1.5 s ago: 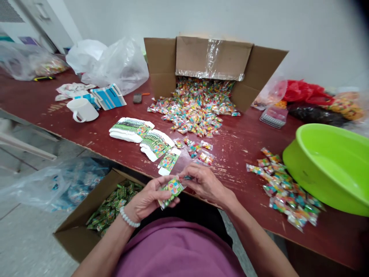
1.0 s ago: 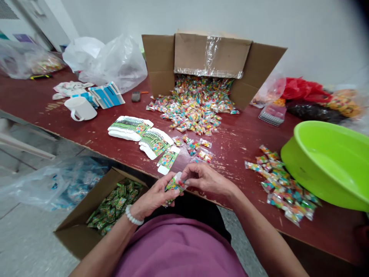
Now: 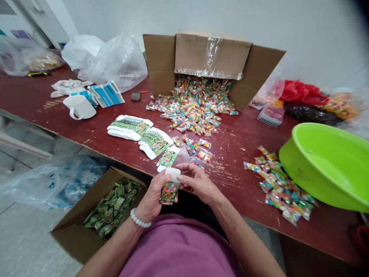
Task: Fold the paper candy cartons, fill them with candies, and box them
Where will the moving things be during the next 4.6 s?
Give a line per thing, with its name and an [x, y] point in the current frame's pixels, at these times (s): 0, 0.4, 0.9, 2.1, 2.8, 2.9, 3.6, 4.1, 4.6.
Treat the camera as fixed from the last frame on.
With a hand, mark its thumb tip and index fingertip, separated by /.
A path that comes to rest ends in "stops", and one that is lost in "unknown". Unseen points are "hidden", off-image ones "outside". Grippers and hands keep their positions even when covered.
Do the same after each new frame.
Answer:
green printed candy carton: [167, 158] [167, 158] [167, 158] [166, 159] [166, 187] [166, 189] [161, 202] [162, 199] [162, 184]
left hand: [174, 174]/[177, 176] [169, 165]/[179, 171] [174, 170]/[181, 165] [108, 182]/[103, 178] [165, 187]/[167, 189] [167, 191]/[169, 194] [170, 216]/[171, 208] [170, 215]/[175, 205] [174, 188]/[173, 190]
right hand: [178, 178]/[177, 168] [176, 177]/[174, 178] [172, 179]/[174, 178] [161, 175]/[167, 153] [166, 186]/[172, 173] [168, 185]/[174, 175] [169, 199]/[170, 192] [172, 217]/[158, 180] [170, 178]/[173, 185]

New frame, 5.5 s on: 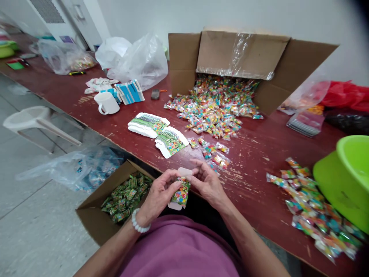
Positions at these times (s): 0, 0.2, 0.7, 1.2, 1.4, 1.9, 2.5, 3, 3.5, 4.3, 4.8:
green printed candy carton: [181, 191] [179, 192] [178, 192] [177, 193] [185, 194] [157, 209] [177, 190] [179, 195] [181, 194] [178, 193] [158, 190]
colorful wrapped candy: [213, 166] [213, 166] [213, 166] [213, 166] [213, 166] [209, 171] [186, 184] hidden hidden hidden hidden
left hand: [183, 183]/[182, 178] [181, 180]/[180, 170] [176, 170]/[191, 180] [177, 172]/[188, 172] [186, 186]/[190, 180] [158, 211]/[161, 202] [179, 199]/[182, 191] [182, 180]/[189, 184] [183, 173]/[191, 181] [181, 171]/[191, 175] [154, 169]/[164, 168]
right hand: [186, 176]/[187, 170] [187, 175]/[185, 176] [183, 177]/[184, 178] [181, 185]/[179, 183] [188, 179]/[185, 177] [207, 175]/[209, 175] [187, 188]/[180, 188] [184, 185]/[189, 175] [186, 178]/[185, 177] [182, 189]/[183, 185] [160, 205]/[159, 172]

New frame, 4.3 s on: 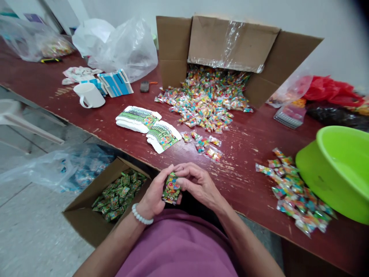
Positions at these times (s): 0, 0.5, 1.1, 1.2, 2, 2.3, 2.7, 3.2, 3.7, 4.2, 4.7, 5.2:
green printed candy carton: [172, 189] [150, 187] hidden hidden hidden hidden hidden hidden hidden hidden hidden hidden
green printed candy carton: [165, 138] [165, 138] [163, 140] [162, 139] [166, 151] [162, 169] [167, 169] [171, 164] [175, 177] stops
left hand: [174, 166]/[184, 170] [145, 165]/[156, 164] [158, 150]/[153, 142] [160, 150]/[155, 143] [166, 162]/[159, 162] [175, 178]/[175, 175] [180, 183]/[174, 182] [174, 170]/[166, 154] [174, 170]/[173, 163] [170, 167]/[169, 161] [168, 161]/[175, 159] [169, 164]/[176, 158]
right hand: [175, 184]/[177, 180] [153, 201]/[151, 168] [168, 146]/[175, 139] [170, 146]/[175, 138] [173, 152]/[176, 151] [169, 169]/[171, 170] [171, 172]/[177, 163] [177, 162]/[180, 152] [177, 161]/[179, 164] [179, 163]/[178, 166] [172, 167]/[176, 167] [174, 167]/[177, 171]

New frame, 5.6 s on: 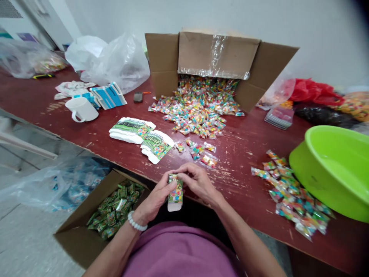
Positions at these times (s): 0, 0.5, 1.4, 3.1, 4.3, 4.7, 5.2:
green printed candy carton: [175, 192] [170, 179] [177, 190] hidden hidden hidden hidden
green printed candy carton: [160, 148] [160, 148] [160, 148] [160, 148] [171, 194] [173, 195] [172, 189]
left hand: [176, 181]/[179, 173] [170, 173]/[163, 166] [180, 180]/[185, 178] [129, 184]/[129, 179] [168, 197]/[187, 193] [172, 205]/[187, 197] [186, 190]/[184, 194]
right hand: [181, 174]/[179, 172] [213, 159]/[217, 161] [187, 176]/[185, 179] [172, 183]/[172, 174] [173, 182]/[170, 175] [177, 185]/[179, 159] [178, 182]/[175, 173]

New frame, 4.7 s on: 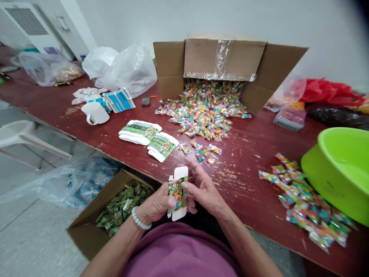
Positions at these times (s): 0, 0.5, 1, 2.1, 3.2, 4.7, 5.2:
green printed candy carton: [178, 194] [177, 188] [180, 187] [178, 197] [175, 186] [182, 197] [180, 197]
left hand: [177, 203]/[192, 197] [191, 190]/[189, 194] [184, 189]/[171, 167] [174, 175]/[187, 179] [182, 182]/[178, 173] [186, 180]/[192, 179] [184, 177]/[191, 178]
right hand: [182, 184]/[184, 160] [183, 181]/[180, 173] [187, 176]/[192, 168] [184, 182]/[182, 181] [212, 159]/[215, 156] [189, 186]/[187, 178] [187, 186]/[188, 187]

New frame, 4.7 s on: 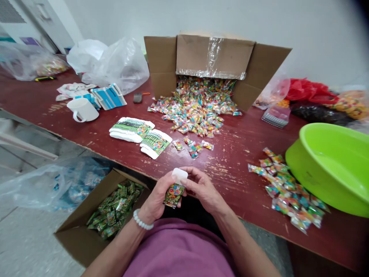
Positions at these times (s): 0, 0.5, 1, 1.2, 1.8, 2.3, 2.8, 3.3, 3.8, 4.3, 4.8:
green printed candy carton: [157, 145] [157, 145] [157, 145] [157, 145] [157, 145] [157, 145] [158, 143] [163, 149] [175, 192] [174, 184] [179, 180]
left hand: [178, 175]/[185, 175] [176, 172]/[184, 174] [172, 170]/[186, 173] [173, 171]/[185, 175] [167, 172]/[174, 170] [128, 178]/[124, 170] [161, 151]/[152, 146] [162, 152]/[157, 153] [178, 204]/[189, 205] [188, 198]/[189, 194] [184, 185]/[172, 164]
right hand: [181, 181]/[179, 173] [179, 181]/[181, 182] [177, 179]/[181, 182] [177, 182]/[179, 186] [166, 201]/[163, 175] [176, 178]/[175, 166] [177, 178]/[174, 173] [181, 172]/[181, 163] [180, 174]/[174, 171] [179, 186]/[174, 171] [185, 172]/[191, 161]

